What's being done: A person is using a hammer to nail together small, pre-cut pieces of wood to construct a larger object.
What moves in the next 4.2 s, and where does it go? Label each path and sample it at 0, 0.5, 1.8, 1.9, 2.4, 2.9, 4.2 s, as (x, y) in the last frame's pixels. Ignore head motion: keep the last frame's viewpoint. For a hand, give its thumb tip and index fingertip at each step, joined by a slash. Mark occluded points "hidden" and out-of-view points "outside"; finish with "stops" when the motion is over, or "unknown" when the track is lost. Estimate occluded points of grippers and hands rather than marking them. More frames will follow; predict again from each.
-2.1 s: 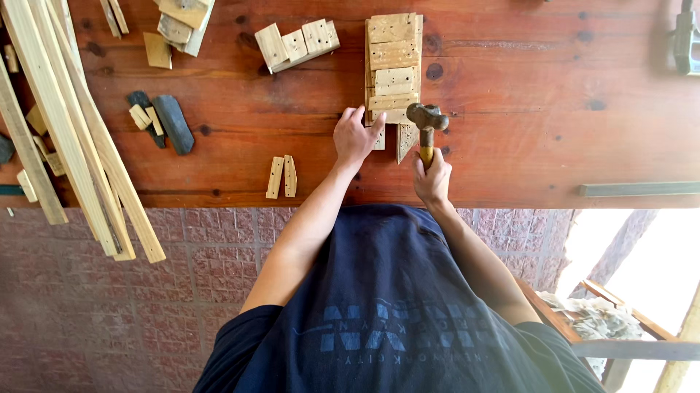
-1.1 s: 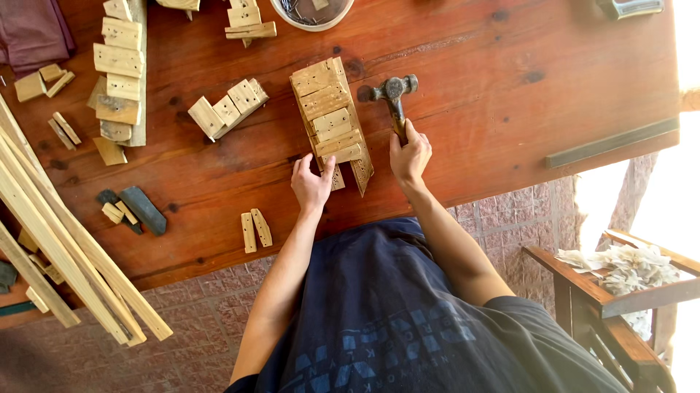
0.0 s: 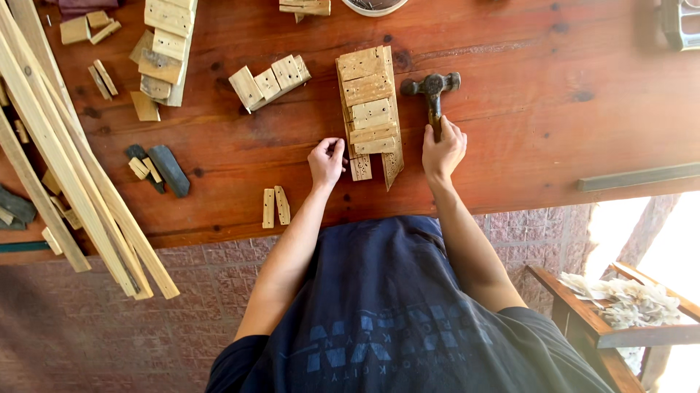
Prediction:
ball-peen hammer with yellow handle: (434, 109) (427, 127) stops
small rectangular wooden slat with holes: (268, 209) (268, 209) (258, 205) (262, 199) (333, 174) (372, 183) (372, 170)
left hand: (342, 141)/(343, 143) (302, 192)/(304, 190) (249, 228)/(250, 223) (252, 220)/(253, 214) (315, 178)/(318, 179) (366, 181)/(367, 179) (352, 180)/(346, 171)
right hand: (427, 127)/(442, 115) (403, 152)/(403, 144) (264, 191)/(254, 185) (268, 186)/(259, 181) (347, 157)/(344, 146) (364, 165)/(363, 153) (395, 177)/(397, 165)

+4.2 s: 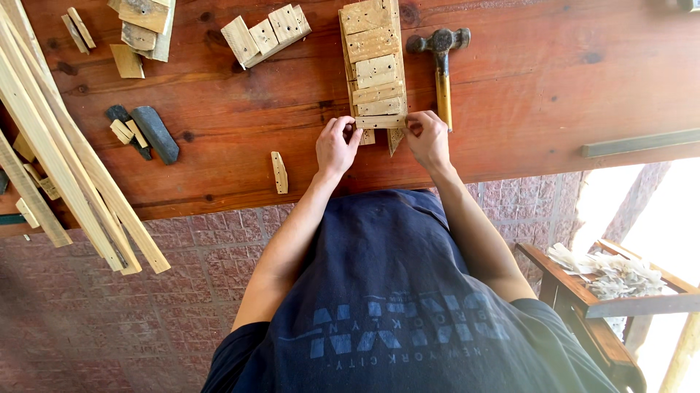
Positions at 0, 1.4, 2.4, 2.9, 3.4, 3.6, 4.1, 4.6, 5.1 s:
small metal nail: hidden hidden hidden hidden (421, 112) (422, 119) (405, 123) (400, 121) (399, 120)
left hand: (360, 131)/(353, 121) (359, 120)/(351, 116) outside (389, 22)/outside (392, 140)/(390, 136) (393, 148)/(396, 136) (403, 157)/(395, 130) (402, 156)/(394, 129) (400, 124)/(401, 121)
right hand: (405, 130)/(407, 116) (409, 127)/(404, 111) outside outside (424, 115)/(424, 107) (423, 118)/(423, 113) (408, 121)/(409, 119) (401, 121)/(399, 120) (407, 125)/(398, 122)

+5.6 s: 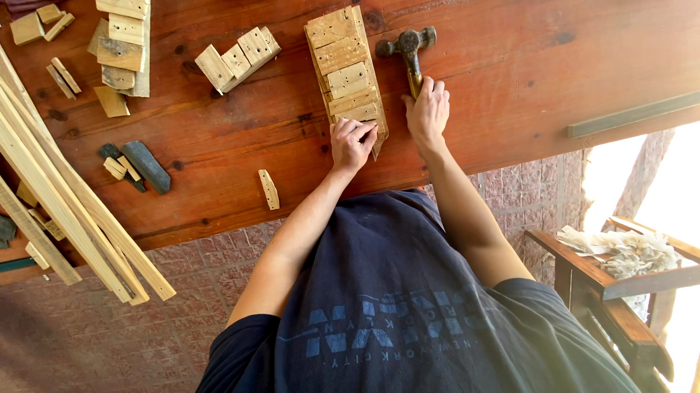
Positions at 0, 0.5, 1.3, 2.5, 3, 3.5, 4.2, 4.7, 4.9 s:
ball-peen hammer with yellow handle: (415, 74) (414, 134) (403, 144) (404, 143) (400, 148) (398, 148) (414, 87) (407, 78) (409, 89)
left hand: (376, 128)/(376, 129) (376, 127)/(376, 127) (376, 127)/(376, 128) (378, 127)/(377, 129) (376, 126)/(375, 127) (367, 129)/(371, 129) (355, 98)/(359, 95) (331, 4)/outside outside
right hand: (405, 101)/(425, 80) (406, 153)/(419, 156) (405, 164)/(416, 161) (400, 161)/(412, 159) (400, 162)/(411, 159) (399, 166)/(410, 161) (411, 105)/(420, 91) (393, 67)/(397, 56) (360, 21)/(360, 13)

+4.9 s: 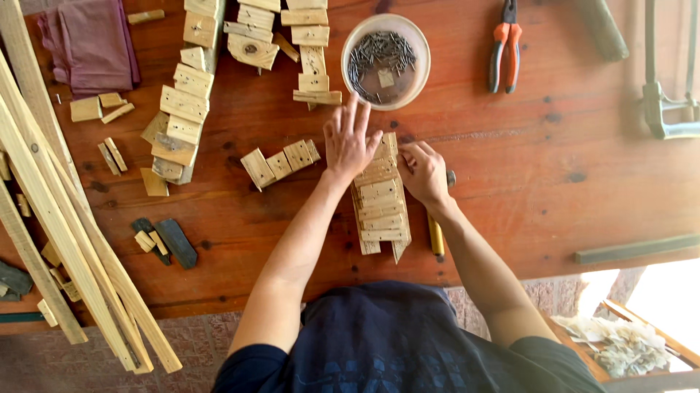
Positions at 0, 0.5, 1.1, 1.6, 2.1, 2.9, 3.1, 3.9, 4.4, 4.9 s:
ball-peen hammer with yellow handle: (434, 215) (434, 215) (434, 215) (434, 215) (434, 215) (434, 215) (434, 215) (440, 205) (417, 236) (398, 251)
small metal nail: hidden hidden (376, 86) (410, 214) (373, 238) stops
left hand: (379, 130)/(368, 105) (378, 132)/(367, 102) (379, 137)/(365, 111) (359, 241)/(353, 226) (373, 249)/(356, 224) (375, 243)/(375, 239) stops
right hand: (398, 156)/(399, 151) (370, 97)/(368, 94) (380, 88)/(375, 87) (420, 219)/(411, 213) (378, 240)/(374, 236) (380, 239)/(378, 236) (379, 240)/(374, 239) (429, 223)/(449, 214) (413, 252)/(423, 257) (397, 266)/(408, 269)

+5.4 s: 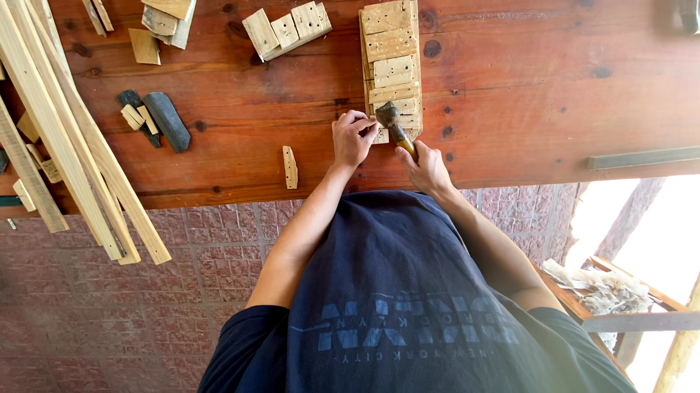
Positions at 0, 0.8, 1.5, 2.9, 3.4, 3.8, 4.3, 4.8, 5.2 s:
ball-peen hammer with yellow handle: (399, 135) (402, 133) (406, 134) (460, 115) outside outside outside stops
small rectangular wooden slat with holes: (395, 122) (395, 122) (395, 122) (395, 122) hidden hidden hidden (386, 122) (378, 125)
wide wooden assembly of slats on two rails: (393, 69) (393, 69) (393, 69) (393, 69) (393, 69) (393, 69) (393, 69) (383, 73) (373, 77)
left hand: (378, 123)/(377, 122) (377, 123)/(377, 123) (378, 124)/(377, 122) (398, 118)/(397, 108) (442, 77)/(432, 48) (433, 77)/(427, 55) (424, 69)/(414, 52) (353, 111)/(353, 110) (347, 117)/(341, 110)
right hand: (398, 148)/(409, 159) (397, 148)/(408, 157) (401, 149)/(411, 158) (452, 136)/(454, 128) (477, 15)/outside outside outside (402, 123)/(406, 100) (392, 124)/(397, 98)

